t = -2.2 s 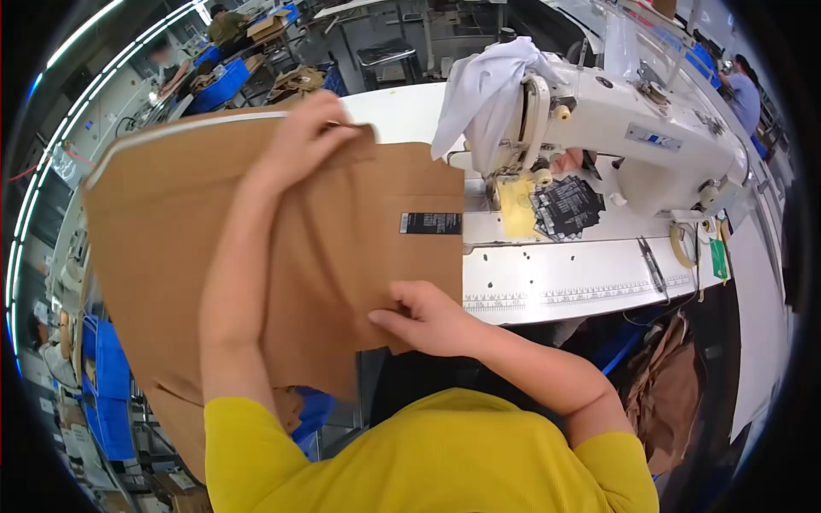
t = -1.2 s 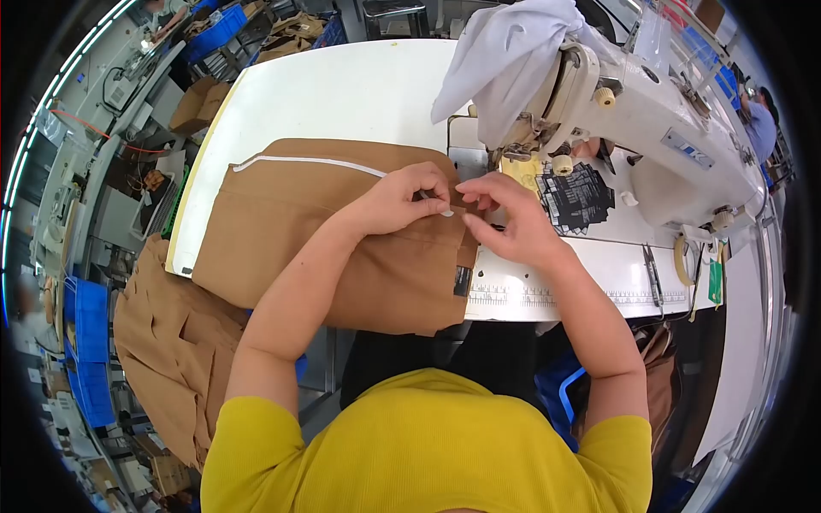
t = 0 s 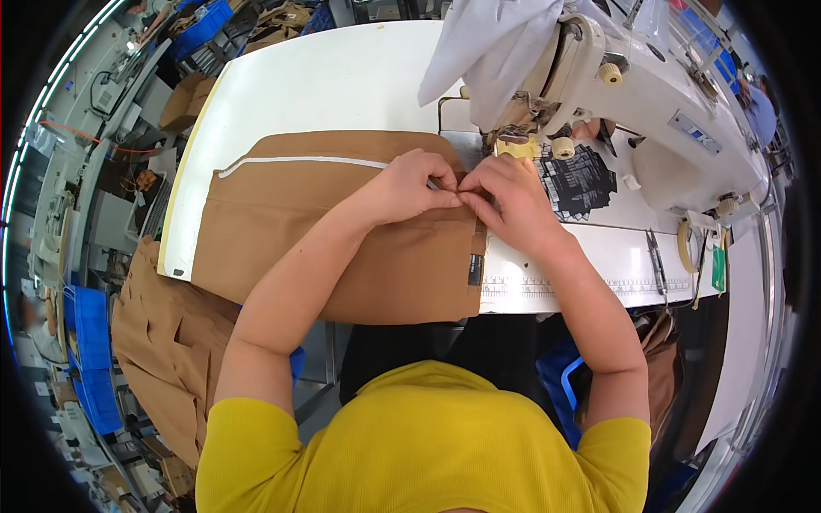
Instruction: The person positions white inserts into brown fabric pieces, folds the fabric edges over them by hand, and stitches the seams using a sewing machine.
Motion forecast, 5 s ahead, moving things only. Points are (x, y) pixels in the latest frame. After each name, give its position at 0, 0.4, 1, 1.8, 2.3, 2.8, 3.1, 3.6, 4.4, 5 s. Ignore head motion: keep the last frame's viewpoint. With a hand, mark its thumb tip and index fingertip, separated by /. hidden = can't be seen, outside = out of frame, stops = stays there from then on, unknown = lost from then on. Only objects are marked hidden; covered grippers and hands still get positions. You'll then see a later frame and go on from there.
left hand: (455, 204)/(443, 195) (460, 201)/(449, 194) (463, 212)/(462, 211) (434, 167)/(437, 166) (396, 133)/(409, 101) (443, 176)/(440, 175) (446, 178)/(443, 178) (444, 171)/(439, 163) (468, 180)/(463, 176) (467, 181)/(459, 176)
right hand: (471, 196)/(472, 194) (471, 192)/(474, 190) (502, 155)/(502, 168) (471, 186)/(480, 190) (472, 185)/(471, 179) (467, 185)/(467, 180) (463, 186)/(470, 186) (473, 180)/(476, 177) (480, 181)/(470, 179) (482, 182)/(474, 178)

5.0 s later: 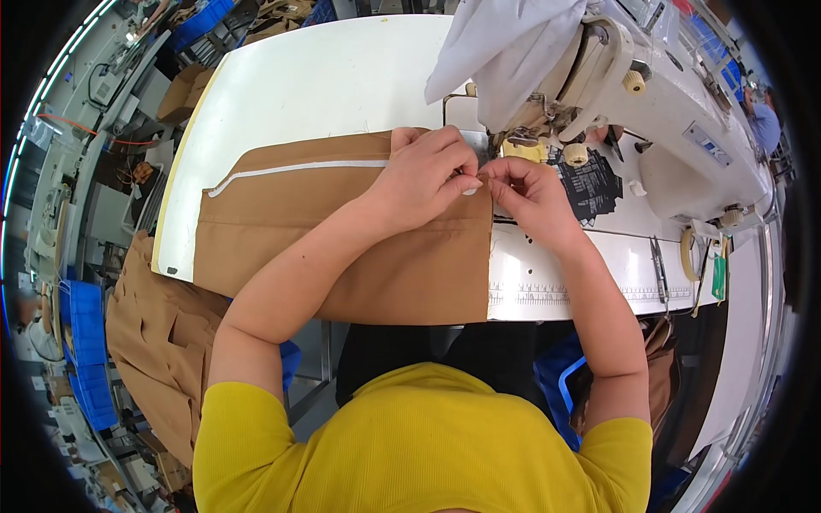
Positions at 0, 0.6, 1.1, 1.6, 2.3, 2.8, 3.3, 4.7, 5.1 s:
right hand: (488, 184)/(480, 180) (490, 189)/(480, 188) (488, 192)/(482, 191) (484, 190)/(484, 190) (485, 190)/(491, 190) (485, 189)/(496, 184) (487, 194)/(493, 186) (468, 206)/(479, 205) (467, 228)/(471, 232)

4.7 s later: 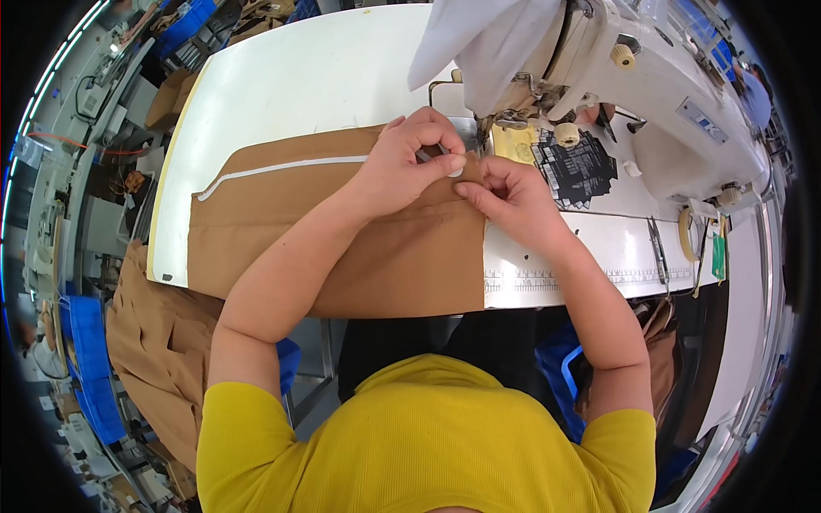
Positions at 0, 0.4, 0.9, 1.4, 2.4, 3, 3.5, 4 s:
left hand: (456, 165)/(453, 162) (461, 156)/(456, 150) (454, 176)/(448, 173) (475, 172)/(472, 168) (471, 181)/(465, 174) (467, 183)/(457, 175) (470, 183)/(464, 178) (465, 182)/(460, 173)
right hand: (459, 193)/(470, 191) (459, 216)/(463, 219) (447, 233)/(438, 227) (493, 168)/(491, 169) (491, 178)/(493, 178) (500, 182)/(495, 175) (496, 182)/(500, 180) (489, 178)/(487, 177)

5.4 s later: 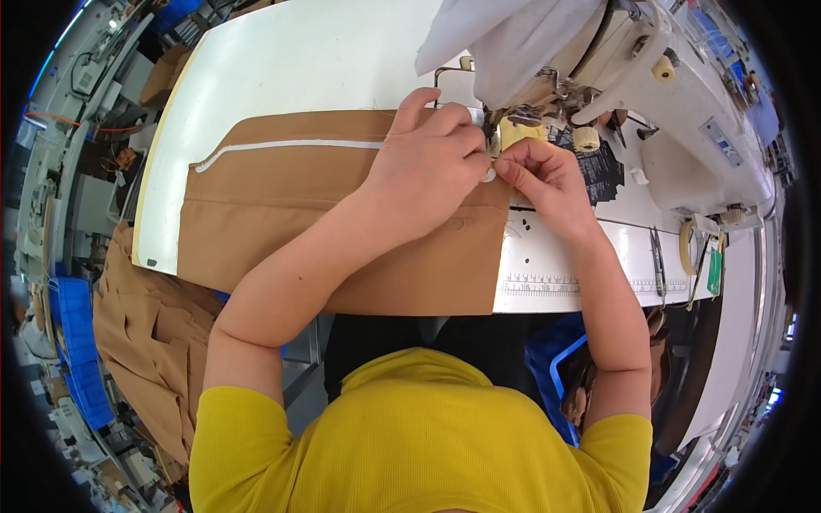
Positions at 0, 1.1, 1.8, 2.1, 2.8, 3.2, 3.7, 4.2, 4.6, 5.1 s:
left hand: (473, 173)/(473, 163) (476, 174)/(473, 168) (478, 172)/(472, 170) (480, 176)/(474, 174) (485, 174)/(478, 163) (482, 180)/(478, 167) (484, 178)/(475, 165) (481, 177)/(476, 170) (472, 180)/(474, 184) (475, 176)/(474, 177)
right hand: (498, 166)/(496, 168) (496, 170)/(493, 166) (495, 174)/(492, 169) (495, 171)/(495, 173) (498, 166)/(498, 171) (497, 168)/(497, 171) (501, 168)/(498, 167) (499, 178)/(498, 173) (496, 183)/(495, 177) (499, 174)/(502, 173)

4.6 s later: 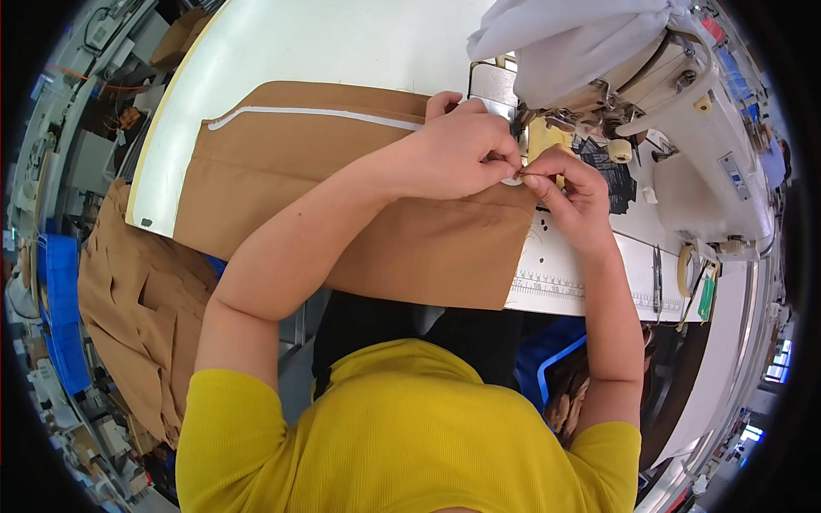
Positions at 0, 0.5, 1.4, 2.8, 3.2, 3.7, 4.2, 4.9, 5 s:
brown fabric piece with white strip: (353, 196) (355, 196) (370, 189) (368, 181) (368, 176) (375, 172) stops
left hand: (503, 173)/(503, 177) (505, 170)/(504, 171) (515, 168)/(510, 166) (504, 143)/(504, 144) (505, 140)/(504, 134) (501, 165)/(516, 149) (500, 151)/(517, 141) (506, 134)/(507, 125) (506, 147)/(514, 136)
right hand: (525, 180)/(524, 174) (527, 172)/(529, 171) (530, 176)/(533, 178) (533, 188)/(527, 165) (532, 182)/(532, 167) (533, 179)/(535, 168) (534, 172)/(536, 161) stops

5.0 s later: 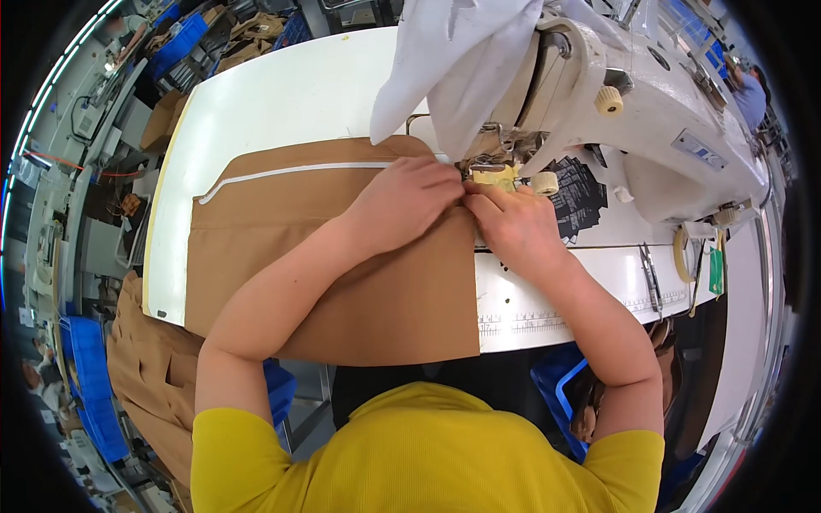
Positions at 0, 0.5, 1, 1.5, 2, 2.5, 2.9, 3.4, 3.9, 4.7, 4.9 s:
left hand: (447, 201)/(454, 186) (459, 237)/(467, 197) (458, 237)/(469, 198) (457, 229)/(466, 190) (455, 239)/(468, 202) (457, 244)/(469, 207) (458, 237)/(467, 199) (457, 230)/(467, 191) (458, 228)/(468, 190) (454, 213)/(470, 192) (455, 211)/(470, 192)
right hand: (482, 215)/(482, 203) (499, 211)/(488, 194) (496, 209)/(484, 184) (521, 176)/(529, 162) (549, 150)/(550, 153) (540, 153)/(544, 167) (497, 197)/(510, 198) (487, 214)/(492, 208) (488, 218)/(496, 217) (487, 367)/(494, 367) (475, 390)/(481, 389)

